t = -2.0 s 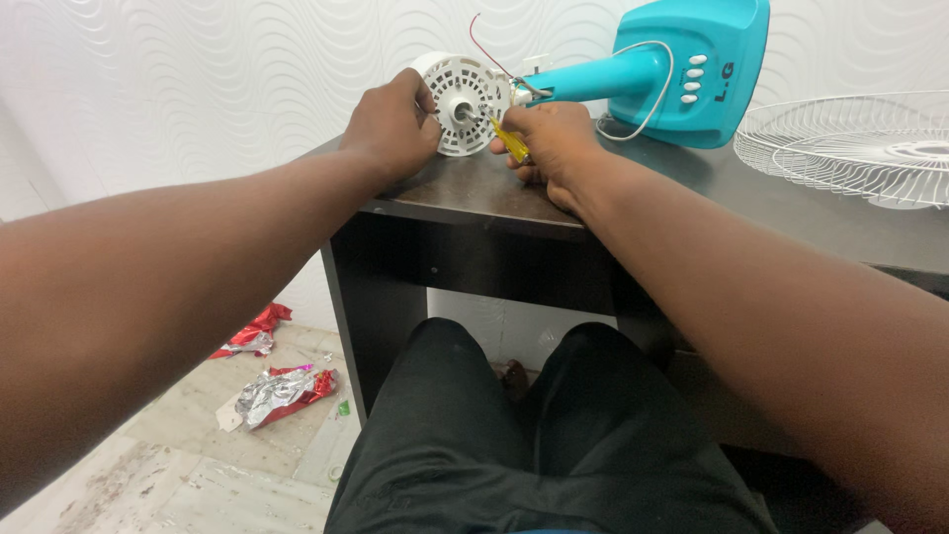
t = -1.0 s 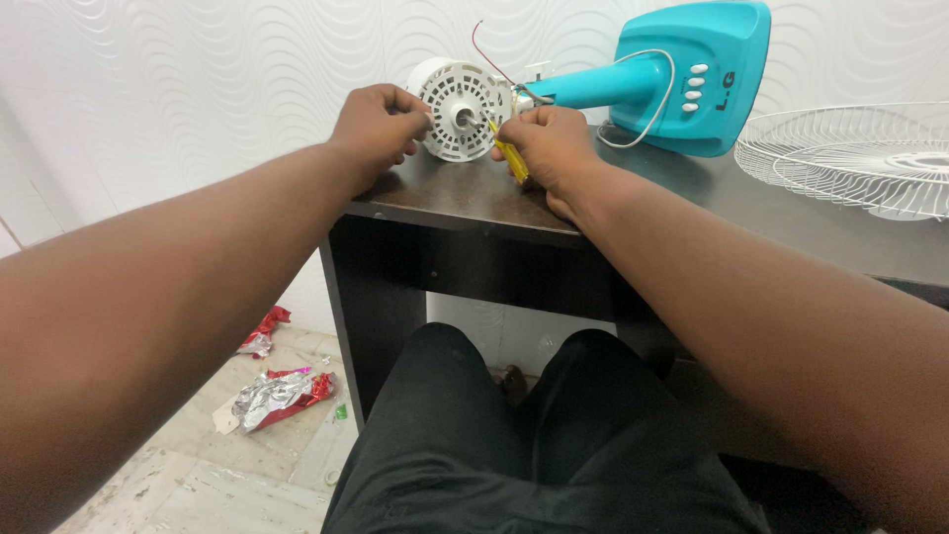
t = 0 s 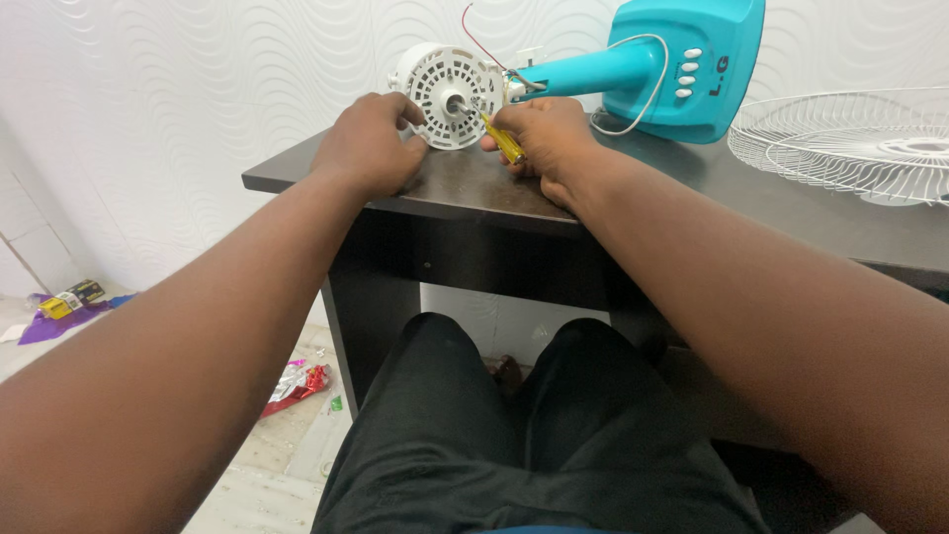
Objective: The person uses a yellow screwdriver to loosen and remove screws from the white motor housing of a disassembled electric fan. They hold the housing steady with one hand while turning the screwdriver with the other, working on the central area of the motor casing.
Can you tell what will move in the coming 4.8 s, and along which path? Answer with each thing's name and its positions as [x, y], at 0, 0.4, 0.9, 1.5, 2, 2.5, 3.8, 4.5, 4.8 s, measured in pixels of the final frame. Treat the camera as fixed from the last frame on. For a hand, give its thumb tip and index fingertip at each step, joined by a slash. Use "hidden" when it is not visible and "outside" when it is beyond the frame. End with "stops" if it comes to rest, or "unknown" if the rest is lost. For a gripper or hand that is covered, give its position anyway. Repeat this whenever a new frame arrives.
yellow screwdriver: [503, 141] [506, 135] [505, 135] [505, 134] [509, 143] [495, 145] [490, 145] [488, 147] [481, 137]
left hand: [423, 143]/[415, 124] [423, 146]/[416, 126] [423, 146]/[418, 126] [468, 132]/[465, 149] [501, 121]/[492, 153] [483, 126]/[483, 142] [488, 118]/[484, 136] [487, 120]/[478, 135] [473, 118]/[473, 124]
right hand: [493, 117]/[495, 122] [499, 112]/[495, 120] [497, 113]/[496, 120] [496, 111]/[501, 119] [491, 122]/[511, 121] [508, 125]/[498, 142] [497, 138]/[507, 129] [495, 142]/[507, 124] [487, 145]/[495, 122]

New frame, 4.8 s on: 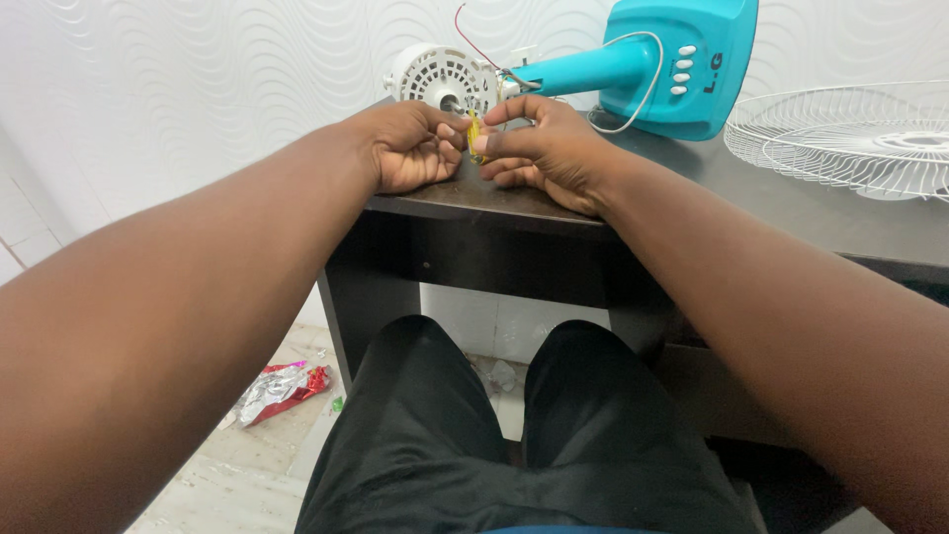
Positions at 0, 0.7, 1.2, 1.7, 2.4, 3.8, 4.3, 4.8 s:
yellow screwdriver: [474, 135] [472, 121] [480, 104] [457, 101] [460, 95] [461, 96] [495, 114] [496, 128]
left hand: [467, 116]/[467, 123] [461, 112]/[470, 128] [470, 81]/[476, 113] [450, 68]/[474, 109] [450, 75]/[472, 108] [455, 99]/[473, 103] [445, 117]/[468, 128] [462, 95]/[463, 106]
right hand: [480, 143]/[488, 121] [482, 130]/[479, 118] [489, 123]/[484, 95] [470, 104]/[469, 99] [467, 106]/[469, 97] [469, 107]/[476, 98] [506, 91]/[505, 106] [508, 102]/[509, 117]

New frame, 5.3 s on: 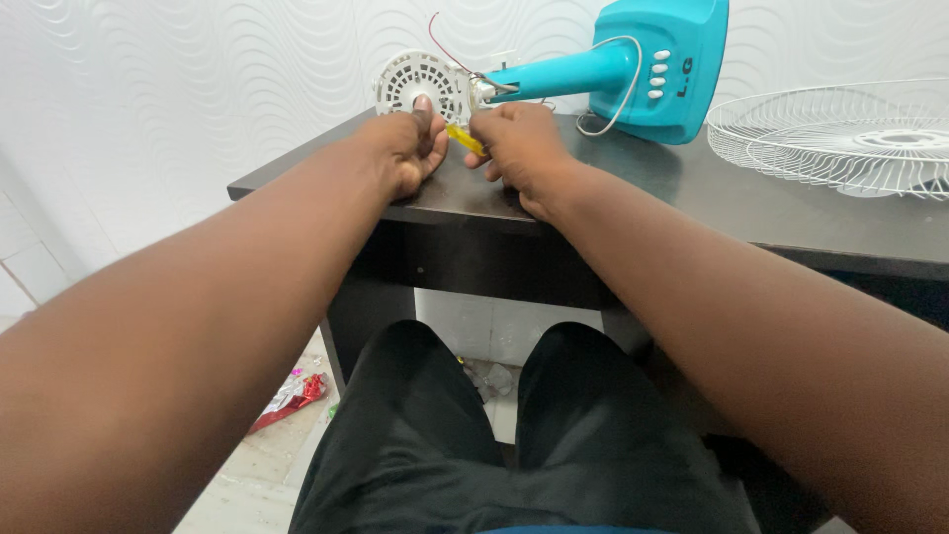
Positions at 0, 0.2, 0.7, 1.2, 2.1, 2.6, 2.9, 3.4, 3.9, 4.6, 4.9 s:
yellow screwdriver: [464, 139] [461, 143] [446, 150] [440, 147] [440, 145] [440, 144] [436, 145] [429, 132] [431, 133] [435, 127] [441, 129]
left hand: [427, 102]/[429, 110] [436, 100]/[434, 120] [440, 134]/[448, 141] [439, 127]/[430, 144] [438, 127]/[430, 146] [438, 127]/[438, 147] [429, 127]/[432, 145] [421, 117]/[421, 130] [428, 115]/[425, 126] [393, 103]/[370, 99] [396, 107]/[372, 105]
right hand: [473, 124]/[471, 139] [466, 135]/[468, 142] [446, 138]/[454, 151] [442, 154]/[447, 156] [442, 148]/[445, 154] [440, 150]/[445, 157] [435, 151]/[441, 154] [436, 139]/[444, 152] [429, 137]/[439, 162] [433, 130]/[445, 154] [450, 134]/[463, 169]

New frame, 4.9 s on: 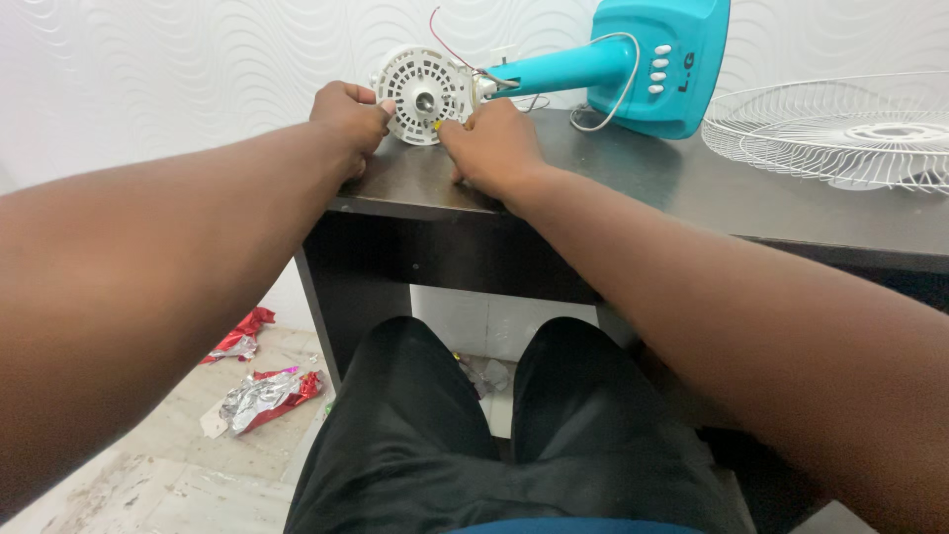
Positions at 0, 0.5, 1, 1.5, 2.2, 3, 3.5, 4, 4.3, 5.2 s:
yellow screwdriver: [437, 126] [439, 132] [432, 130] [443, 132] [440, 127] [446, 130] [450, 133] [441, 126] [449, 129] [454, 138]
left hand: [392, 104]/[368, 102] [393, 106]/[372, 103] [432, 117]/[415, 143] [433, 119]/[430, 135] [411, 119]/[399, 131] [404, 124]/[384, 125] [405, 121]/[387, 127] [400, 107]/[396, 120] stops
right hand: [446, 132]/[460, 167] [448, 147]/[460, 145] [414, 151]/[438, 139] [426, 137]/[436, 121] [427, 136]/[449, 143] [458, 148]/[436, 135] [436, 137]/[455, 109] [442, 127]/[453, 161] [457, 123]/[458, 148] [455, 153]/[465, 138]

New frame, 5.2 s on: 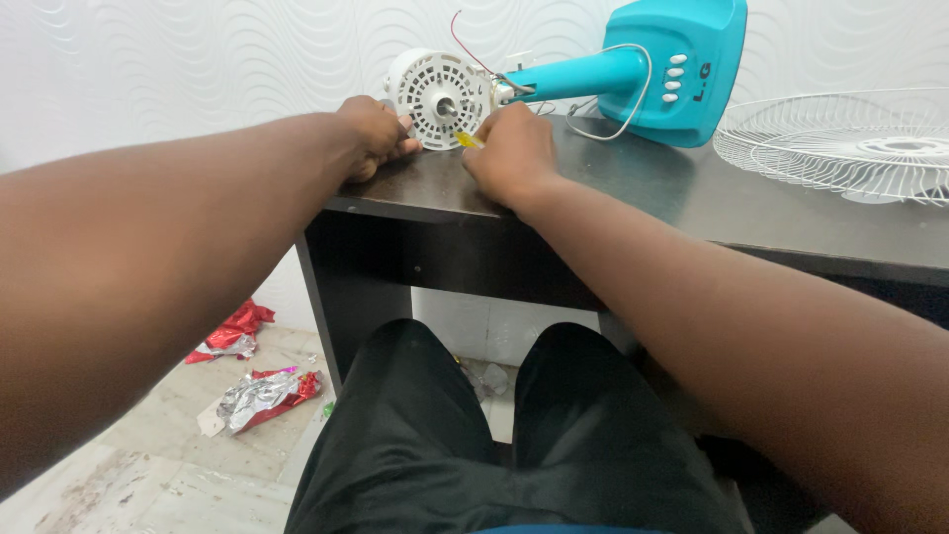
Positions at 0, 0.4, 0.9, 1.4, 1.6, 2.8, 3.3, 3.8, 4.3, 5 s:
left hand: [409, 112]/[407, 119] [404, 115]/[403, 123] [406, 112]/[403, 123] [408, 114]/[407, 118] [410, 112]/[408, 118] [406, 115]/[407, 129] [424, 132]/[424, 138] [453, 129]/[446, 145] [433, 125]/[431, 138] [410, 111]/[405, 137]
right hand: [466, 155]/[476, 140] [429, 147]/[466, 156] [473, 146]/[478, 160] [466, 153]/[469, 140] [453, 144]/[471, 139] [477, 161]/[461, 147] [457, 157]/[453, 131] [443, 154]/[459, 132] [461, 142]/[466, 154] [465, 152]/[465, 135]

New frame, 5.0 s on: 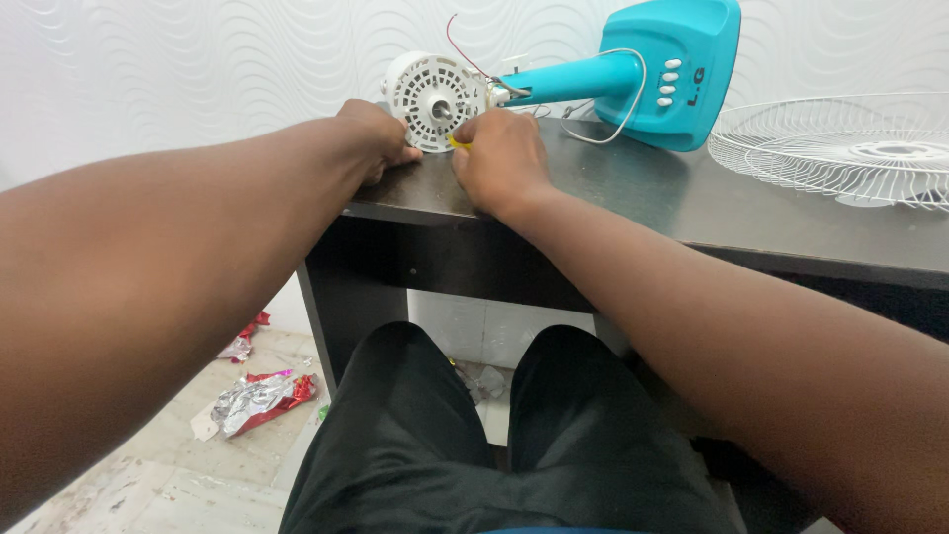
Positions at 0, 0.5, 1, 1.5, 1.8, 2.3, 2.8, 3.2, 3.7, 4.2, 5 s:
right hand: [459, 154]/[459, 138] [455, 150]/[468, 146] [461, 149]/[472, 146] [449, 139]/[477, 154] [460, 143]/[483, 143] [456, 139]/[480, 144] [469, 152]/[459, 135] [460, 128]/[470, 145] [470, 159]/[466, 136] [459, 138]/[465, 150] [469, 136]/[474, 135]

